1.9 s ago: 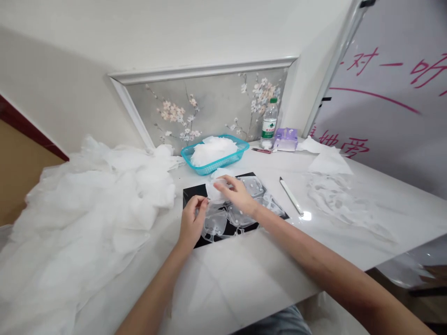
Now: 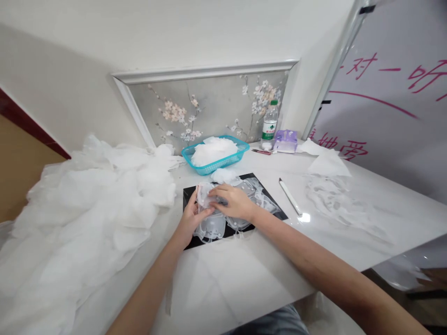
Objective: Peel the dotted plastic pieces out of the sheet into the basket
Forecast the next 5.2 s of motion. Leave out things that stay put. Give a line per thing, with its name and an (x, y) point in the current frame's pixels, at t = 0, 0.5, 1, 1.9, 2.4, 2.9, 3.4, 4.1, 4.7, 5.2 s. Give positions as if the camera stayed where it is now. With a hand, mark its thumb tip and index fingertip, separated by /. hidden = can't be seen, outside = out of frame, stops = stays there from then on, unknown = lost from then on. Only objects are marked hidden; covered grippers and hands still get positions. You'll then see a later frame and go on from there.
left hand: (213, 207)/(200, 186) (209, 205)/(202, 186) (213, 199)/(202, 187) (212, 203)/(212, 201) (210, 198)/(211, 214) (204, 200)/(205, 209) (208, 198)/(202, 194) (189, 203)/(182, 198) (214, 206)/(216, 197) (213, 204)/(215, 204)
right hand: (212, 203)/(208, 197) (211, 205)/(207, 203) (218, 191)/(216, 192) (216, 200)/(206, 195) (225, 188)/(217, 184) (227, 180)/(224, 182) (209, 203)/(210, 200) (237, 181)/(236, 173) (213, 198)/(211, 195) (232, 173)/(230, 176)

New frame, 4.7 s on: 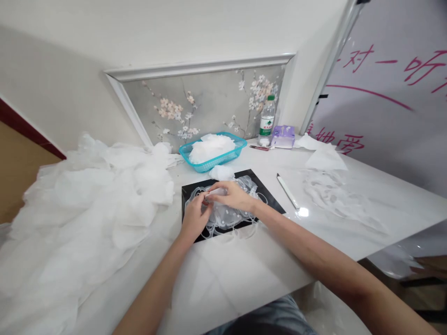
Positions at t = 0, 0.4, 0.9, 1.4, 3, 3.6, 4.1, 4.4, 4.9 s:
translucent dotted plastic sheet: (223, 212) (221, 206) (225, 209) (222, 211) (224, 212) (219, 209) (212, 203) (213, 204) (214, 208)
left hand: (212, 202)/(214, 194) (211, 201)/(213, 201) (217, 208)/(207, 208) (208, 198)/(205, 199) (210, 207)/(213, 213) (208, 202)/(194, 203) unknown
right hand: (211, 194)/(208, 192) (229, 169)/(227, 173) (218, 190)/(216, 171) (214, 199)/(210, 193) (282, 146)/(275, 146) (224, 202)/(219, 199) (221, 181)/(219, 183) (219, 183)/(219, 184) (215, 188)/(217, 190)

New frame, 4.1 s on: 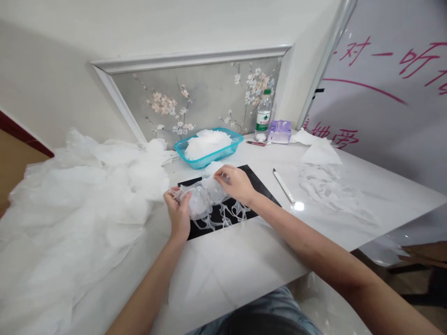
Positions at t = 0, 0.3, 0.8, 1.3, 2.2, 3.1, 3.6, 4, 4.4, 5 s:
translucent dotted plastic sheet: (208, 199) (208, 200) (210, 205) (210, 211) (213, 214) (217, 198) (216, 199) (219, 198) (219, 201) (215, 204)
right hand: (216, 178)/(214, 179) (214, 179)/(215, 180) (210, 184)/(212, 186) (205, 196)/(199, 195) (280, 145)/(275, 144) (226, 171)/(229, 170) (223, 170)/(219, 173) (226, 176)/(223, 177) (221, 174)/(222, 171) (210, 196)/(209, 198)

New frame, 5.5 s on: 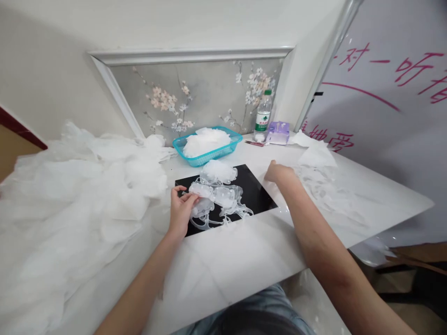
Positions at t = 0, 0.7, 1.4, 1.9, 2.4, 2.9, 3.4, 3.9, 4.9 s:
translucent dotted plastic sheet: (217, 201) (218, 201) (213, 208) (211, 210) (212, 208) (215, 206) (214, 208) (213, 207) (213, 203)
white pen-shaped craft knife: (263, 173) (241, 158) (225, 189) (219, 200) (220, 195) (225, 189) (222, 194) (222, 194) (226, 183)
left hand: (199, 193)/(189, 191) (206, 196)/(200, 185) (208, 196)/(200, 186) (205, 198)/(202, 188) (208, 199)/(205, 188) (209, 198)/(204, 185) (208, 198)/(204, 187) (197, 192)/(199, 189) (196, 191)/(190, 185)
right hand: (264, 177)/(269, 164) (249, 156)/(249, 152) (211, 192)/(206, 190) (206, 198)/(201, 196) (208, 196)/(205, 196) (212, 193)/(211, 193) (211, 196)/(205, 197) (210, 197)/(206, 199) (211, 194)/(208, 196)

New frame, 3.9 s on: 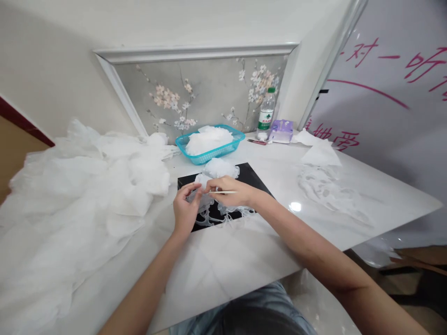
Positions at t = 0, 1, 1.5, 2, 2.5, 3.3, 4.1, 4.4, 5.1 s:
white pen-shaped craft knife: (223, 192) (228, 180) (230, 180) (226, 184) (222, 192) (222, 191) (236, 176) (243, 185) (246, 179)
left hand: (199, 189)/(201, 186) (198, 188)/(192, 183) (200, 190)/(196, 180) (204, 192)/(199, 180) (205, 194)/(202, 181) (207, 196)/(204, 181) (202, 190)/(197, 179) (205, 192)/(198, 179) (207, 197)/(206, 180)
right hand: (212, 194)/(207, 196) (212, 192)/(210, 193) (211, 183)/(209, 184) (210, 189)/(207, 189) (210, 193)/(205, 194) (212, 193)/(207, 195) (233, 172)/(228, 169) (243, 171)/(239, 170) (207, 192)/(206, 194)

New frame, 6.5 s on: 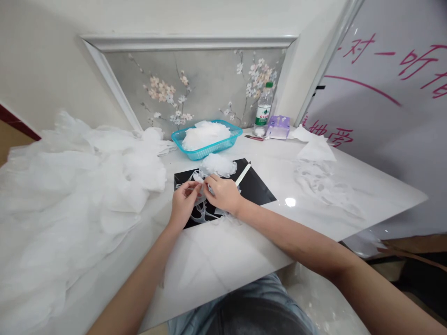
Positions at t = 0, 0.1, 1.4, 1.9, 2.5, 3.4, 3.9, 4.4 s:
translucent dotted plastic sheet: (210, 203) (209, 203) (209, 191) (211, 190) (213, 196) stops
white pen-shaped craft knife: (243, 174) (243, 174) (243, 174) (243, 174) (243, 174) (233, 182) (249, 153) (245, 151)
left hand: (204, 184)/(202, 186) (204, 185)/(202, 188) (180, 186)/(180, 190) (207, 187)/(207, 181) (208, 191)/(211, 199) (207, 196)/(199, 178) (207, 191)/(203, 181) (209, 195)/(210, 186)
right hand: (205, 185)/(207, 187) (208, 180)/(210, 182) (242, 157)/(242, 159) (215, 165)/(216, 171) (209, 172)/(212, 173) (235, 176)/(239, 168) (234, 154)/(242, 152) (223, 157)/(221, 158)

